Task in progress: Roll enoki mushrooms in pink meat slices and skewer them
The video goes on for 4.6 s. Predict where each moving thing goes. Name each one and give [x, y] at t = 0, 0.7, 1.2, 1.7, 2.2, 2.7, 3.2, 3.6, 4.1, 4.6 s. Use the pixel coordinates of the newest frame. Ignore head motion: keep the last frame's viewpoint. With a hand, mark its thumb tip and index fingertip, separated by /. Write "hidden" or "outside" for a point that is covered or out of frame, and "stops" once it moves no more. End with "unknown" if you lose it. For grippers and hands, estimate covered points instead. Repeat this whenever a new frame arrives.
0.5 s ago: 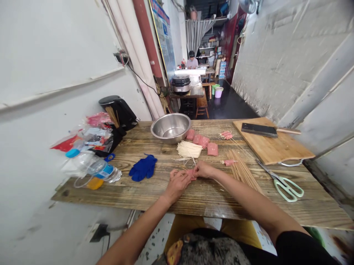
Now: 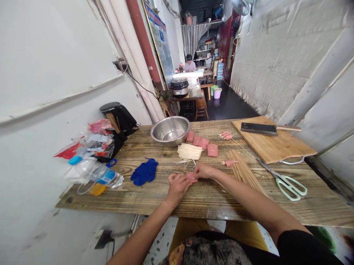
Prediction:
left hand: [192, 183]/[194, 181] [191, 181]/[193, 183] [190, 183]/[192, 177] [192, 181]/[194, 180] [191, 180]/[193, 182] [190, 180]/[192, 179] [191, 177]/[191, 178] [188, 177]/[190, 178] [189, 179]/[191, 176] [190, 175]/[192, 178]
right hand: [194, 179]/[196, 180] [191, 182]/[192, 182] [190, 183]/[193, 184] [192, 181]/[192, 182] [191, 182]/[191, 180] [191, 181]/[192, 181] [189, 181]/[189, 178] [189, 179]/[192, 179] [188, 179]/[192, 179] [190, 173]/[188, 173]

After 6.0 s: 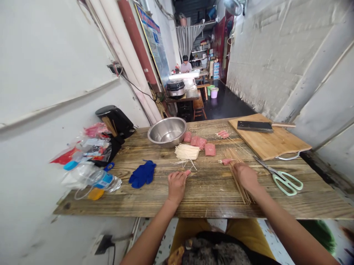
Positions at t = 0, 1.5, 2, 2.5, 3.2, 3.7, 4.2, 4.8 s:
bamboo skewer with meat roll: [227, 162] [195, 186] [195, 185] [194, 185] [193, 183] [192, 181] [188, 176] [191, 175]
right hand: [234, 168]/[236, 173] [205, 194]/[205, 198] [204, 194]/[204, 198] [204, 192]/[204, 196] [203, 191]/[203, 194] [202, 189]/[202, 193] [198, 183]/[197, 186] [200, 181]/[199, 185]

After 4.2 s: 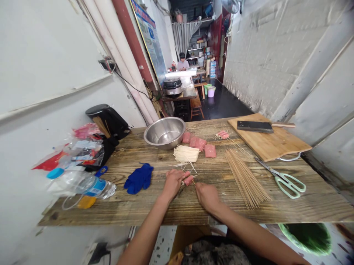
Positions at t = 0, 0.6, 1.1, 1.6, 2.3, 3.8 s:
pink meat slice with enoki filling: [186, 174] [189, 175] [235, 160] [237, 161] [240, 164] [240, 164]
bamboo skewer with meat roll: [189, 180] [192, 179] [237, 165] [239, 166] [242, 168] [242, 168]
pink meat slice: [210, 150] [210, 150] [210, 150] [210, 150] [207, 151] [194, 188]
left hand: [187, 174]/[190, 176] [185, 178]/[186, 173] [184, 179]/[186, 173] [184, 179]/[186, 174] [180, 178]/[184, 171] [181, 170]/[185, 166]
right hand: [199, 187]/[198, 190] [201, 185]/[200, 189] [245, 172]/[242, 175] [216, 158]/[217, 157] [207, 153]/[205, 156] [195, 146]/[197, 148]

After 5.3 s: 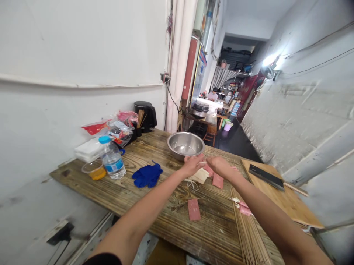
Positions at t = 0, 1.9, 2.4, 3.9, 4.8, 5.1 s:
small bunch of enoki mushrooms: [203, 162] [207, 175] [191, 197] hidden hidden hidden
left hand: [205, 163]/[207, 158] [206, 176]/[210, 177] [203, 197]/[195, 202] [196, 221]/[198, 217] [193, 210]/[196, 211] [193, 215]/[197, 214]
right hand: [211, 164]/[208, 164] [207, 176]/[207, 178] [198, 200]/[196, 201] [196, 218]/[197, 218] [197, 211]/[197, 214] [197, 211]/[197, 213]

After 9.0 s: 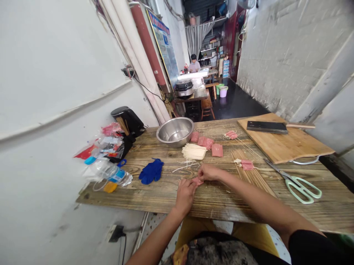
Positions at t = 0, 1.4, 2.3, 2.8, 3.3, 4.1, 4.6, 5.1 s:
pink meat slice with enoki filling: [247, 162] [247, 162] [247, 162] [247, 162] [247, 162] [245, 160] [202, 184] [202, 186]
bamboo skewer with meat roll: [248, 166] [248, 166] [248, 166] [248, 166] [248, 166] [248, 165] [206, 189] [206, 190]
left hand: [197, 185]/[199, 184] [196, 180]/[199, 182] [196, 179]/[198, 180] [195, 178]/[196, 177] [195, 178]/[199, 174] stops
right hand: [200, 181]/[201, 181] [196, 181]/[197, 180] [196, 178]/[196, 178] [195, 176]/[199, 176] [213, 169]/[214, 168] [260, 176]/[258, 178] [224, 201]/[223, 207] [218, 204]/[217, 208]

